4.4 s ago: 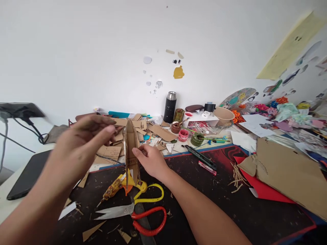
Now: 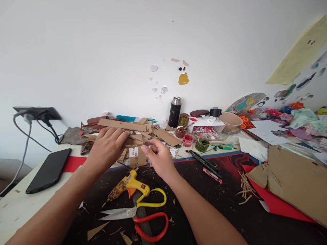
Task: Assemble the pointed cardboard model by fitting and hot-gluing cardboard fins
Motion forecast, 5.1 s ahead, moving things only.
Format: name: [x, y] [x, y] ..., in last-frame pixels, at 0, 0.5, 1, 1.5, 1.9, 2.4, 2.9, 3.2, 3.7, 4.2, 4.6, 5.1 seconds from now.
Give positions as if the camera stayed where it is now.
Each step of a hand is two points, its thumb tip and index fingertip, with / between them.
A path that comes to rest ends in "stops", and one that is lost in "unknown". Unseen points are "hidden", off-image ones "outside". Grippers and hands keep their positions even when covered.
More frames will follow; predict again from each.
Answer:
pointed cardboard model: [117, 141] [117, 140] [106, 135] [102, 134] [99, 134] [97, 133] [97, 135] [98, 135] [100, 137] stops
yellow hot glue gun: [128, 183] [128, 183] [125, 184] [128, 182] [124, 178] [144, 147] [138, 148] [149, 140] stops
left hand: [125, 140]/[131, 135] [125, 141]/[131, 137] [112, 136]/[117, 132] [108, 135]/[114, 130] [109, 134]/[114, 128] [104, 133]/[110, 125] [107, 133]/[113, 127] [108, 134]/[114, 128] [110, 134]/[116, 128] [110, 134]/[115, 128] [110, 134]/[116, 129] [111, 135]/[117, 130]
right hand: [142, 146]/[143, 145] [143, 147]/[143, 148] [125, 177]/[138, 174] [127, 194]/[142, 184] [127, 182]/[141, 182] [144, 145]/[147, 153] [136, 155]/[138, 160] [150, 141]/[144, 150] [146, 142]/[151, 165] [145, 142]/[148, 160] stops

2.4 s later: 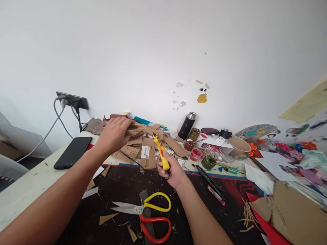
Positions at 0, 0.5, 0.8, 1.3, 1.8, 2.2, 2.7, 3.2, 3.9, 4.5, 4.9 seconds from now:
yellow hot glue gun: [161, 152] [159, 152] [169, 147] [168, 149] [169, 148] [169, 148] [170, 148] [170, 148] [169, 148] stops
left hand: [129, 131]/[134, 126] [131, 132]/[137, 128] [131, 133]/[137, 129] [132, 133]/[138, 129] [132, 133]/[137, 129] [132, 133]/[138, 130] stops
right hand: [162, 150]/[160, 158] [155, 157]/[154, 162] [169, 148]/[161, 155] [166, 148]/[166, 170] [166, 148]/[164, 165] stops

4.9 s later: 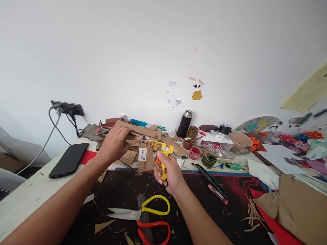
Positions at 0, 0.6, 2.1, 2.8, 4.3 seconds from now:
pointed cardboard model: [119, 138] [116, 134] [148, 151] [156, 150] [150, 152]
yellow hot glue gun: [161, 149] [135, 175] [136, 178] stops
black smartphone: [69, 160] [69, 160] [69, 160] [74, 158] [78, 156]
left hand: [128, 138]/[133, 134] [124, 131]/[126, 124] [141, 138]/[141, 126] [89, 155]/[73, 156] [136, 144]/[138, 141]
right hand: [158, 150]/[158, 167] [128, 183]/[137, 190] [148, 158]/[144, 165] [157, 149]/[153, 161] [151, 153]/[147, 163]

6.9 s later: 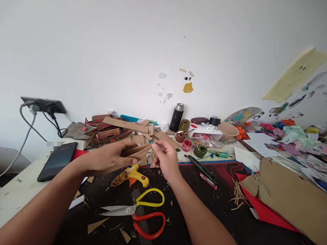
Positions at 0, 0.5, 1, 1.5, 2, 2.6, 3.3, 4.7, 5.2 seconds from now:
pointed cardboard model: [128, 154] [121, 156] [115, 157] [115, 157] [108, 156] [107, 157] [107, 159] stops
left hand: [140, 160]/[145, 149] [144, 160]/[147, 153] [145, 159]/[144, 159] [144, 158]/[148, 157] [137, 155]/[138, 155] [139, 158]/[138, 160] stops
right hand: [153, 143]/[153, 146] [148, 147]/[150, 150] [143, 149]/[147, 154] [144, 150]/[146, 154] [143, 150]/[145, 153] [142, 152]/[144, 153] [142, 152]/[146, 155] stops

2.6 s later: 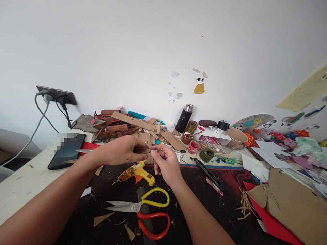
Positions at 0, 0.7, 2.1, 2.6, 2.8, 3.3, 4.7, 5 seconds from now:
right hand: [151, 150]/[152, 151] [151, 151]/[154, 154] [153, 150]/[155, 153] [153, 149]/[155, 153] [153, 150]/[155, 152] [152, 150]/[154, 152] [157, 146]/[156, 152] [158, 145]/[157, 152]

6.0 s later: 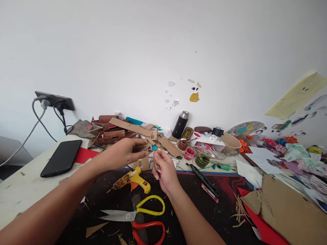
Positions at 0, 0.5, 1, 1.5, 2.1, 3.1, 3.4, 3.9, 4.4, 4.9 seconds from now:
pointed cardboard model: [117, 159] [119, 169] [134, 168] [145, 163] [144, 163] [135, 156] [135, 156] [133, 158] stops
left hand: [149, 152]/[145, 153] [143, 133]/[140, 143] [141, 131]/[145, 131] [135, 124]/[144, 129] [133, 128]/[141, 128] [127, 125]/[134, 124] [127, 125]/[132, 125] [127, 125]/[129, 126] stops
right hand: [154, 150]/[155, 158] [154, 151]/[155, 163] [147, 157]/[142, 157] [151, 154]/[140, 166] [152, 150]/[135, 165] [131, 171]/[133, 164] [130, 171]/[132, 164] [129, 174]/[131, 167] [127, 176]/[131, 170] [126, 177]/[131, 171]

